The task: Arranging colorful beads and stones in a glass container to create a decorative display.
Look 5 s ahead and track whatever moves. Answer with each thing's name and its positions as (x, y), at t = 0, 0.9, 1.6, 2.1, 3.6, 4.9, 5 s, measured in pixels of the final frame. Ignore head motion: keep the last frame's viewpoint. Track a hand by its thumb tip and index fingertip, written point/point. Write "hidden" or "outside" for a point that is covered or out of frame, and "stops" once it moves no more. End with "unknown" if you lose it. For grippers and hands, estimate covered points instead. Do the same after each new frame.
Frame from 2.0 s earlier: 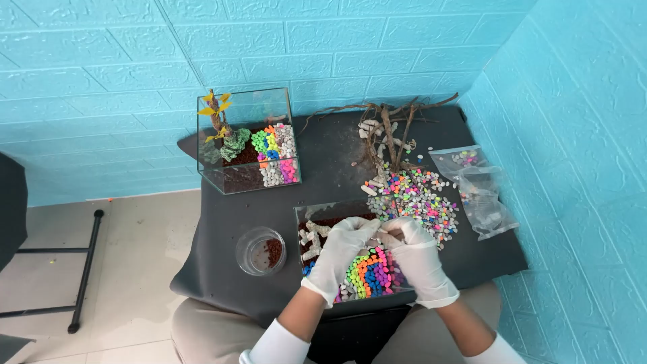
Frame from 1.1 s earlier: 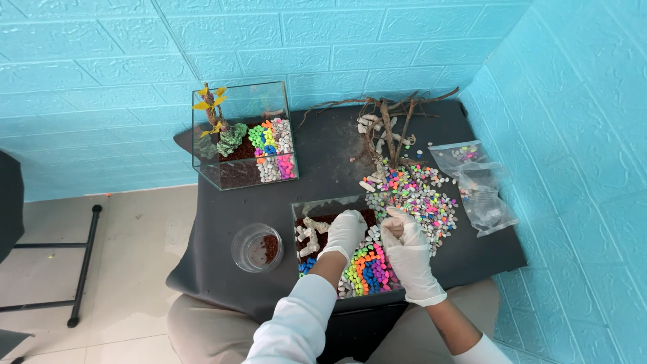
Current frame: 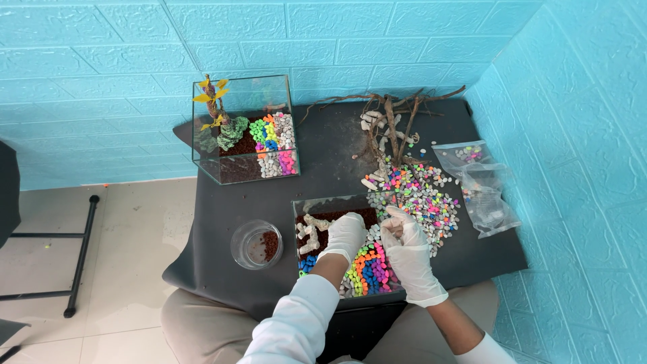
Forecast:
left hand: (369, 233)/(358, 233) (359, 236)/(347, 237) (368, 239)/(356, 240) (371, 236)/(356, 242) (364, 228)/(356, 226) (355, 240)/(350, 233) (348, 245)/(341, 242)
right hand: (383, 229)/(389, 210) (417, 228)/(418, 218) (399, 225)/(398, 209) (403, 226)/(407, 211) (372, 229)/(370, 215) (429, 236)/(438, 225) (456, 240)/(460, 229)

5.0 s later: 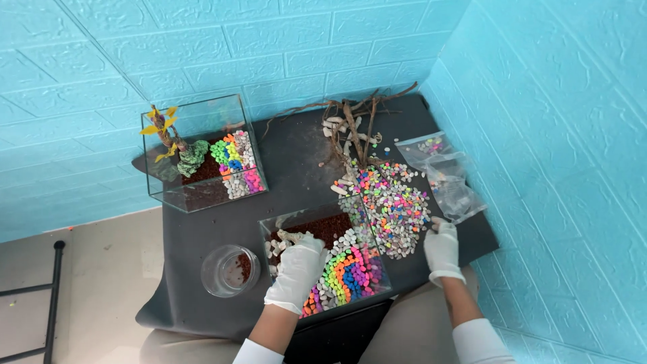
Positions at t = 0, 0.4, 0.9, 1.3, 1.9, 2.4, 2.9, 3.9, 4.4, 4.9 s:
small white pebble: hidden hidden hidden hidden hidden hidden hidden (398, 233) (396, 220) (345, 222)
left hand: (327, 254)/(320, 251) (331, 248)/(319, 245) (333, 249)/(321, 250) (334, 245)/(324, 248) (309, 221)/(312, 215) (308, 225)/(312, 217) (308, 221)/(312, 214) (312, 225)/(315, 218) (328, 227)/(331, 219) (335, 231)/(337, 232)
right hand: (431, 231)/(433, 219) (398, 222)/(396, 216) (383, 224)/(382, 214) (387, 222)/(391, 219) (336, 241)/(337, 238) (329, 243)/(337, 231) (333, 229)/(329, 226) (395, 231)/(399, 229) (392, 222)/(392, 218) (349, 225)/(347, 220)

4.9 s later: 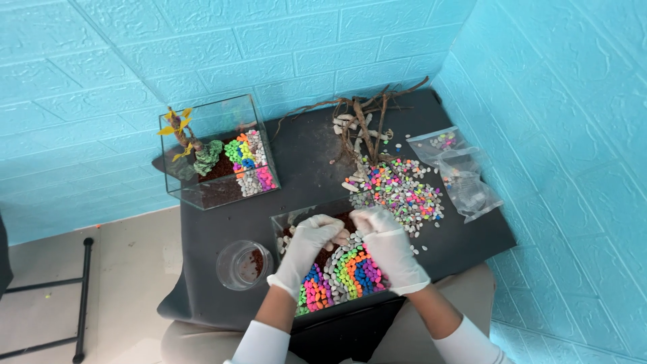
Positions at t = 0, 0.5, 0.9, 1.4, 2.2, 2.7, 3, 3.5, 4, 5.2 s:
left hand: (343, 223)/(345, 225) (354, 218)/(353, 218) (357, 219)/(352, 219) (357, 219)/(347, 219) (333, 260)/(313, 272) (327, 266)/(319, 276) stops
right hand: (356, 217)/(354, 212) (373, 217)/(369, 201) (369, 218)/(368, 202) (368, 217)/(368, 202) (421, 203)/(412, 202) (405, 243)/(384, 233) (404, 206)/(397, 207) (419, 206)/(405, 203) (391, 247)/(389, 231) (408, 189)/(396, 190)

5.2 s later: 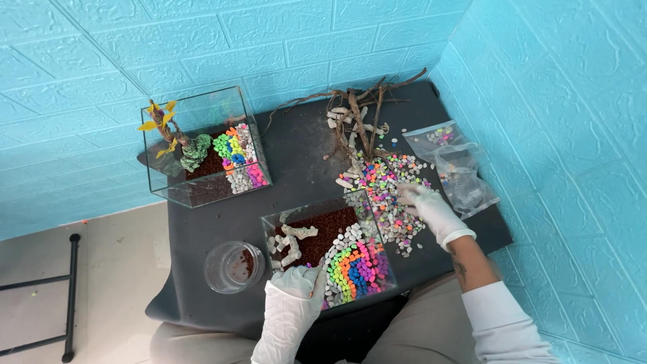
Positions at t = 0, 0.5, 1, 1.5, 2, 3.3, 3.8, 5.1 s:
small white pebble: hidden hidden (400, 218) (360, 212) hidden hidden hidden hidden
left hand: (322, 271)/(316, 277) (321, 270)/(315, 279) (320, 271)/(315, 281) (284, 289)/(258, 269) (287, 285)/(263, 267) (283, 287)/(265, 269) (285, 285)/(269, 266) (282, 292)/(272, 267)
right hand: (408, 189)/(395, 189) (394, 217)/(389, 206) (401, 218)/(409, 222) (362, 216)/(360, 208) (341, 234)/(337, 243) (399, 195)/(397, 192) (403, 225)/(398, 211) (344, 227)/(349, 241)

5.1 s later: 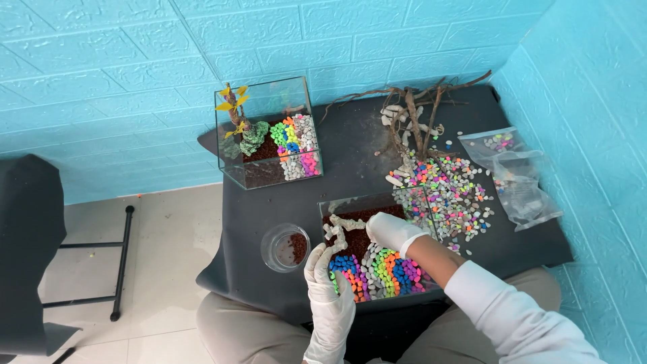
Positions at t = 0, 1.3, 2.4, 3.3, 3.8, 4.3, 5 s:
left hand: (335, 275)/(329, 249) (337, 262)/(331, 241) (330, 259)/(341, 244) (331, 253)/(338, 238) (333, 259)/(342, 239) (333, 253)/(341, 241) (335, 251)/(342, 237)
right hand: (390, 224)/(393, 238) (428, 189)/(420, 188) (412, 211)/(404, 207) (377, 237)/(380, 233) (377, 239)/(382, 236) (380, 234)/(382, 235) (463, 194)/(461, 192)

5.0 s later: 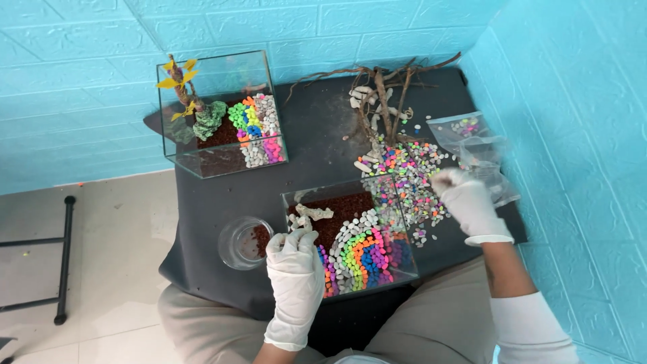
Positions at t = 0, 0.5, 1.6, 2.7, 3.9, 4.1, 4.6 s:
left hand: (303, 246)/(311, 231) (302, 248)/(313, 232) (304, 250)/(314, 232) (306, 247)/(318, 237) (304, 248)/(318, 237) (302, 251)/(315, 236) (305, 249)/(317, 246)
right hand: (433, 183)/(430, 181) (423, 211)/(422, 211) (424, 186)/(417, 182) (380, 200)/(377, 188) (402, 195)/(399, 184) (393, 189)/(400, 186) (364, 198)/(370, 208)

